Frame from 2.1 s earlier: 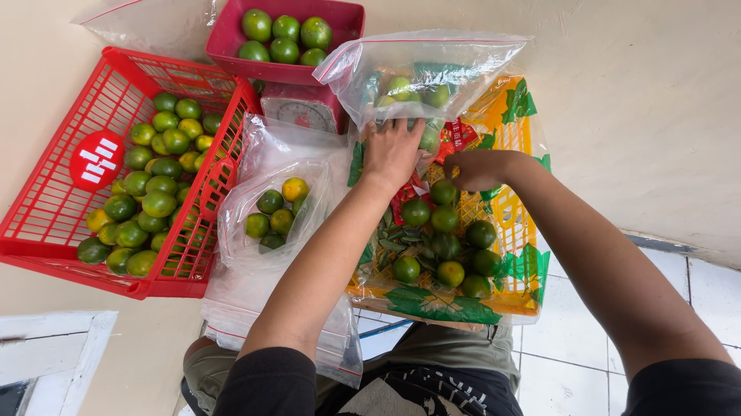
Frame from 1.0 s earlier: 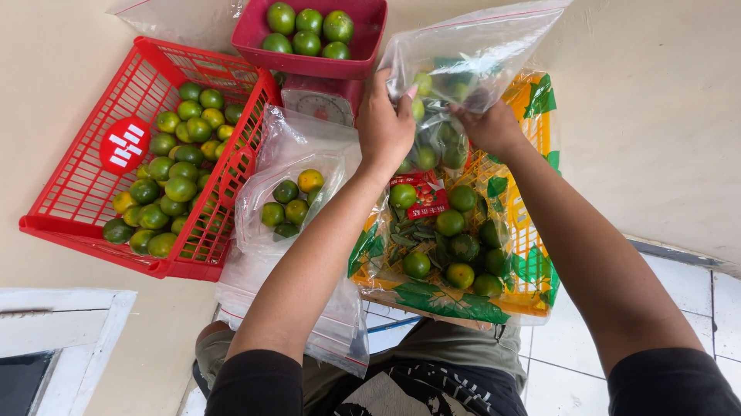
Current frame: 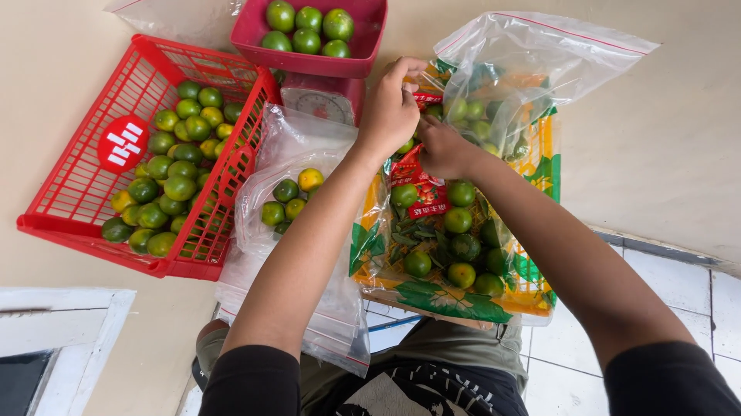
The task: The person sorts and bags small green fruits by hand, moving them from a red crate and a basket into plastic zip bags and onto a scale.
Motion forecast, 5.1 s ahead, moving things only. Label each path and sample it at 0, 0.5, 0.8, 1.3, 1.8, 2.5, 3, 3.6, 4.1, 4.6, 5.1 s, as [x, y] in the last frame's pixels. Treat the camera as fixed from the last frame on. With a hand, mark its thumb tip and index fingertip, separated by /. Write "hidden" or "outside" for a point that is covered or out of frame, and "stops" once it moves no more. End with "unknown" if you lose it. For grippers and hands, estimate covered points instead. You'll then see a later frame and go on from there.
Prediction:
clear zip bag of green fruits: [509, 87] [509, 87] [509, 87] [509, 87] [509, 87] [494, 81] [469, 87] [463, 71] stops
light green citrus fruit: hidden hidden hidden hidden hidden hidden hidden hidden hidden [404, 162] [396, 141]
left hand: [400, 94]/[425, 69] [393, 151]/[408, 140] [381, 170]/[393, 160] [384, 170]/[387, 163] [390, 180]/[398, 171] [450, 64]/[449, 71] [434, 68]/[421, 36] [405, 164]/[407, 166] [423, 155]/[409, 155] [403, 166]/[402, 149] [386, 124]/[405, 117]
right hand: [427, 153]/[413, 140] [401, 156]/[417, 126] [399, 167]/[405, 139] [414, 164]/[407, 133] [464, 215]/[435, 205] [513, 92]/[520, 113] [505, 107]/[519, 92] [438, 175]/[424, 161] [465, 190]/[460, 172] [428, 164]/[432, 142] [446, 115]/[425, 125]

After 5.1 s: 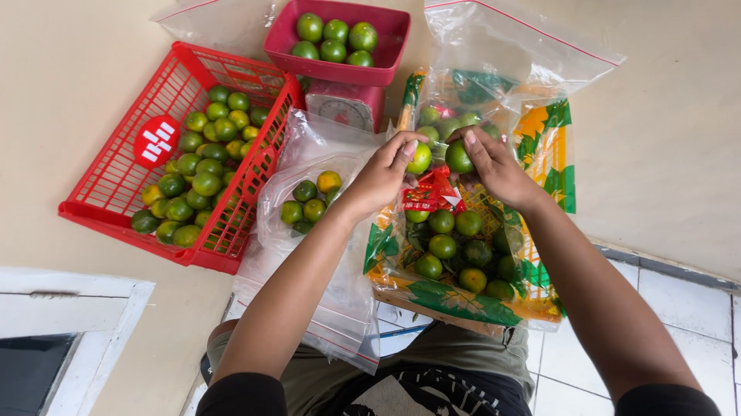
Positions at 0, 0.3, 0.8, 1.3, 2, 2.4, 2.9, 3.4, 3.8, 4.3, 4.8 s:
light green citrus fruit: [418, 158] [363, 168] [173, 163] hidden hidden hidden hidden hidden hidden hidden hidden
green citrus fruit: [461, 157] [421, 150] [225, 138] hidden hidden hidden hidden hidden hidden hidden hidden
bright green citrus fruit: hidden hidden hidden hidden [432, 223] [434, 217] [435, 211] [437, 206] [418, 170] [375, 173] [173, 156]
dark green citrus fruit: hidden hidden hidden hidden hidden [442, 219] [458, 193] [461, 179] [468, 172] [452, 180] [257, 128]
left hand: [408, 142]/[428, 135] [349, 152]/[368, 152] [161, 155]/[170, 159] [153, 165]/[139, 151] [422, 205]/[433, 205] [418, 217]/[427, 205] [424, 211]/[423, 197] [437, 220]/[432, 186] [403, 151]/[421, 153] [373, 167]/[376, 163] [170, 150]/[158, 156]
right hand: [469, 134]/[446, 143] [409, 145]/[407, 142] [218, 154]/[220, 126] [268, 140]/[257, 126] [447, 213]/[447, 196] [434, 236]/[446, 211] [442, 214]/[456, 183] [442, 194]/[452, 166] [476, 163]/[463, 157] [445, 177]/[440, 168] [243, 140]/[252, 116]

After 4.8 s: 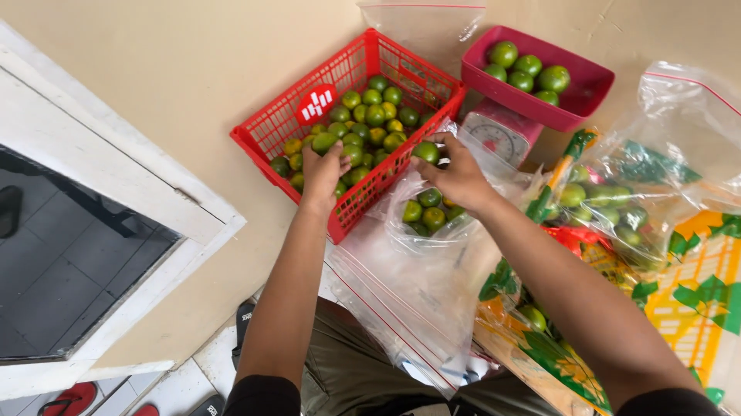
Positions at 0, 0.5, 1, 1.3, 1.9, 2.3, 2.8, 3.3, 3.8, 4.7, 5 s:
green citrus fruit: hidden hidden [555, 322] [561, 316] [569, 306] [595, 264] [592, 252] [582, 241] [338, 151] [271, 169] [271, 169]
green citrus fruit: [589, 327] [589, 327] [589, 327] [576, 313] [593, 301] [621, 276] [624, 271] [623, 264] [433, 188] hidden hidden
left hand: [338, 141]/[319, 140] [353, 149]/[349, 140] [508, 227]/[520, 217] [555, 330]/[559, 319] [569, 319]/[570, 293] [598, 261]/[601, 245] [596, 259]/[593, 229] [583, 241]/[591, 213] [342, 146]/[330, 140] [360, 184]/[366, 168] [491, 234]/[505, 224]
right hand: [413, 160]/[424, 141] [428, 164]/[427, 147] [578, 262]/[574, 248] [561, 323]/[568, 296] [577, 305]/[590, 289] [628, 262]/[608, 261] [602, 277]/[612, 252] [614, 267]/[614, 247] [420, 187]/[423, 178] [473, 225]/[460, 211] [537, 271]/[524, 253]

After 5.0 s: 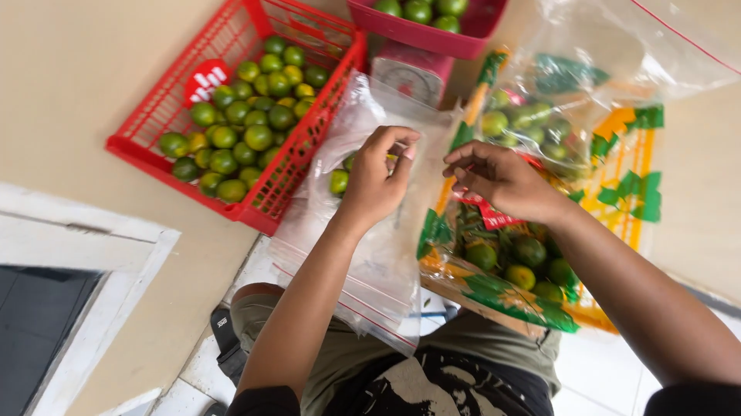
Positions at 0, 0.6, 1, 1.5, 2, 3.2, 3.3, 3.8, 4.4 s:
green citrus fruit: [480, 255] [489, 268] [490, 265] [527, 184] [509, 171] [360, 130] [286, 124] [205, 147] [205, 147]
dark green citrus fruit: [529, 251] [522, 243] [518, 238] [555, 172] [540, 175] [437, 148] [393, 135] [292, 100] [292, 100]
left hand: [409, 152]/[419, 138] [491, 268]/[495, 253] [480, 272]/[489, 251] [520, 193]/[532, 166] [516, 178]/[508, 153] [364, 130]/[354, 105] [290, 116]/[285, 111] [266, 135]/[251, 109] [292, 130]/[290, 111]
right hand: [461, 177]/[447, 163] [529, 268]/[524, 247] [521, 258]/[517, 228] [562, 175]/[549, 155] [528, 194]/[545, 155] [430, 158]/[424, 131] [385, 145]/[380, 115] [297, 116]/[306, 83] [431, 164]/[415, 151]

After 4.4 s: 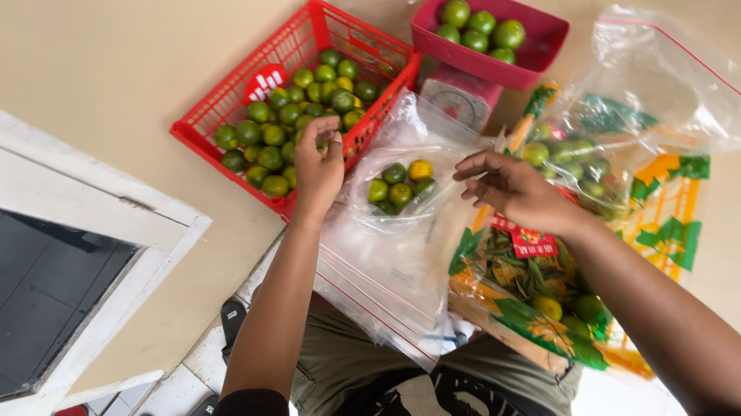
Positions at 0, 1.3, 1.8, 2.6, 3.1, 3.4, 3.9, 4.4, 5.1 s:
green citrus fruit: hidden hidden hidden hidden [549, 258] [549, 245] [544, 231] [555, 229] [284, 133]
yellow-green citrus fruit: [546, 307] [546, 307] [546, 307] hidden hidden [573, 267] [596, 262] [594, 242] [379, 156]
left hand: [340, 136]/[341, 118] [517, 304]/[522, 264] [514, 302]/[524, 270] [539, 300]/[540, 258] [553, 281]/[554, 243] [559, 270]/[549, 229] [561, 254]/[552, 216] [577, 256]/[573, 214] [303, 131]/[278, 124]
right hand: [474, 183]/[458, 168] [567, 300]/[563, 285] [576, 316]/[569, 304] [549, 281]/[563, 259] [570, 290]/[584, 271] [561, 283]/[563, 248] [586, 267]/[581, 246] [586, 256]/[585, 227] [370, 156]/[374, 143]

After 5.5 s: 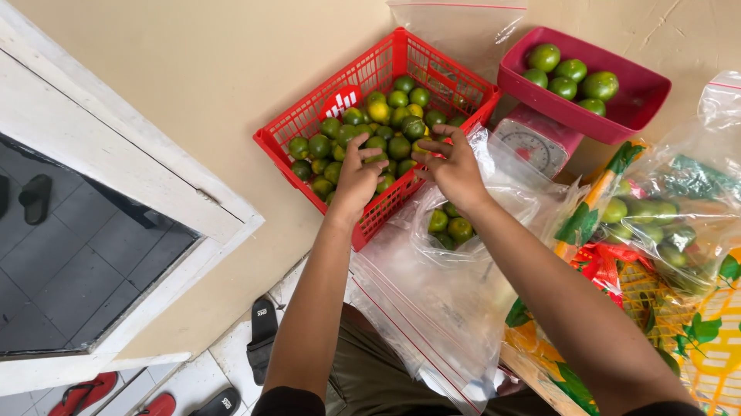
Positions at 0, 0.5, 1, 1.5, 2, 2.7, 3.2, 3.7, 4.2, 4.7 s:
bright green citrus fruit: hidden hidden hidden hidden hidden hidden [606, 341] [610, 290] [625, 303] [599, 283]
very dark green citrus fruit: [658, 369] [658, 369] hidden hidden hidden [621, 360] [663, 333] [652, 330] [664, 326] [644, 302]
left hand: [375, 169]/[365, 136] [459, 202]/[476, 193] [607, 364]/[620, 372] [549, 383]/[553, 377] [548, 378]/[542, 366] [572, 369]/[584, 332] [609, 361]/[608, 324] [622, 278]/[616, 276] [643, 309]/[646, 284] [617, 290]/[607, 265]
right hand: [428, 156]/[436, 128] [607, 266]/[600, 244] [612, 409]/[619, 374] outside/[629, 401] outside/[602, 385] [589, 371]/[603, 349] [637, 324]/[653, 304] [678, 318]/[645, 306] [643, 330]/[676, 306] [628, 313]/[659, 282]

